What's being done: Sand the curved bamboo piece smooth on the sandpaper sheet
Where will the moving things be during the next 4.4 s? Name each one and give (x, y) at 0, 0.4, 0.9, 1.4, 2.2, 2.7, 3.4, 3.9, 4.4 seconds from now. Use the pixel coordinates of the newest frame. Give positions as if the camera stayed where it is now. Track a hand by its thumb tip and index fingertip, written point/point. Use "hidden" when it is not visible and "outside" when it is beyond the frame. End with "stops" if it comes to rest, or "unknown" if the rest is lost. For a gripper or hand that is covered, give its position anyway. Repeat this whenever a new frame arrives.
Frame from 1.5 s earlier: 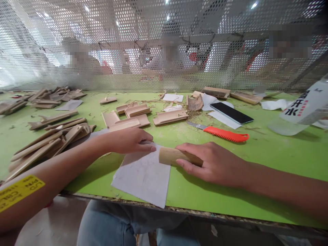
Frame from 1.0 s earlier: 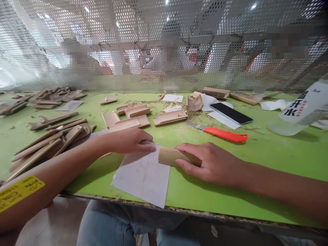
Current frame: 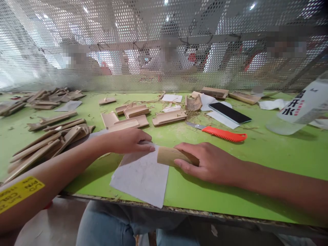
curved bamboo piece: (176, 157) (176, 157) (175, 162) (175, 157) (176, 157) (175, 160) (176, 161) (176, 160) (179, 149)

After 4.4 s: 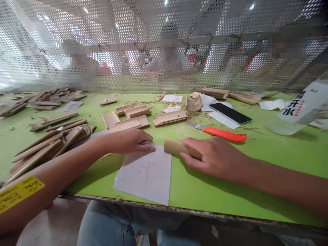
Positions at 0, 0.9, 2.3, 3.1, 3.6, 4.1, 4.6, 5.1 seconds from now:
curved bamboo piece: (182, 150) (180, 158) (180, 155) (180, 157) stops
right hand: (184, 162)/(185, 162) (179, 174)/(186, 170) (182, 169)/(189, 166) (183, 165)/(188, 164) (184, 165)/(188, 164) (182, 166)/(187, 164) (183, 166)/(186, 163) (182, 165)/(185, 162)

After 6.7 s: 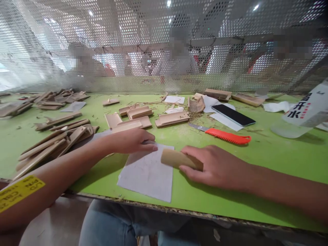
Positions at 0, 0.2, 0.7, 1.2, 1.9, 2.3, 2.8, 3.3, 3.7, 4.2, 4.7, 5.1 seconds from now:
curved bamboo piece: (181, 160) (181, 153) (180, 165) (179, 150) (179, 155) (180, 163) (180, 158) (181, 154) (180, 155) (180, 156) (181, 164) (181, 165)
right hand: (182, 164)/(185, 162) (183, 165)/(185, 162) (182, 168)/(184, 166) (181, 161)/(184, 160) (181, 164)/(182, 163) (181, 167)/(184, 167) (182, 168)/(185, 168) (182, 164)/(183, 163) (182, 163)/(184, 162) (183, 166)/(184, 165) (184, 166)/(186, 166) (184, 169)/(187, 169)

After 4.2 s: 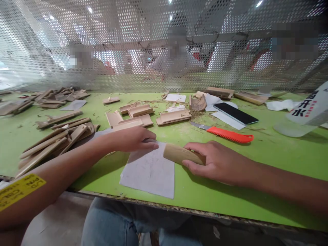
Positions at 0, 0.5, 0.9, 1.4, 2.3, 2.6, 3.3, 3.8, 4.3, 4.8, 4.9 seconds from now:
curved bamboo piece: (183, 155) (184, 164) (184, 165) (185, 162) (184, 153) (184, 157) (184, 159) (184, 160) (185, 166) (185, 152) (185, 163)
right hand: (186, 166)/(187, 165) (187, 166)/(189, 166) (187, 168)/(191, 168) (188, 169)/(191, 170) (187, 165)/(190, 164) (187, 164)/(189, 164) (188, 167)/(191, 166) (188, 167)/(189, 165) (189, 169)/(193, 169) stops

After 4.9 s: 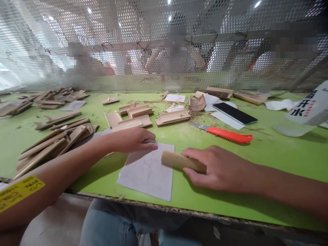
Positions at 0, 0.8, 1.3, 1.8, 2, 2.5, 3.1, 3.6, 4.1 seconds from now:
curved bamboo piece: (183, 163) (183, 155) (183, 165) (183, 160) (182, 154) (182, 170) (182, 160) (181, 162) (182, 165)
right hand: (188, 167)/(191, 167) (188, 168)/(189, 168) (188, 175)/(192, 175) (187, 167)/(190, 167) (188, 168)/(190, 167) (187, 172)/(189, 171) (186, 168)/(188, 167) (186, 172)/(189, 171) (185, 169)/(188, 169)

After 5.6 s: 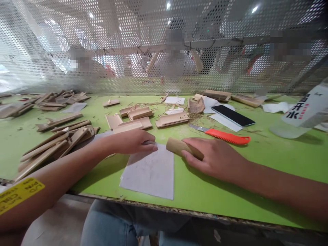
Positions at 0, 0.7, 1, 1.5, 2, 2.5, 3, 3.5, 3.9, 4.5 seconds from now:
curved bamboo piece: (183, 149) (183, 148) (189, 149) (204, 154) (194, 163) (199, 169) (183, 155) (182, 153) (180, 148) (173, 149)
white sandpaper sheet: (149, 171) (149, 171) (148, 170) (148, 169) (149, 168) (150, 167) (150, 167) (150, 165) (150, 159) (144, 160)
left hand: (158, 148)/(145, 150) (158, 147)/(145, 149) (158, 147)/(145, 149) (158, 146)/(145, 148) (159, 146)/(146, 148) (160, 145)/(147, 148) (160, 145)/(146, 147) (160, 144)/(145, 146) (158, 136)/(144, 140) (159, 132)/(143, 139)
right hand: (184, 151)/(185, 150) (182, 154)/(186, 150) (183, 150)/(185, 157) (193, 143)/(218, 175) (201, 177)/(175, 182) (196, 162)/(182, 191) (177, 166)/(173, 139) (177, 161)/(175, 144) (176, 153)/(177, 139) (166, 157)/(173, 141)

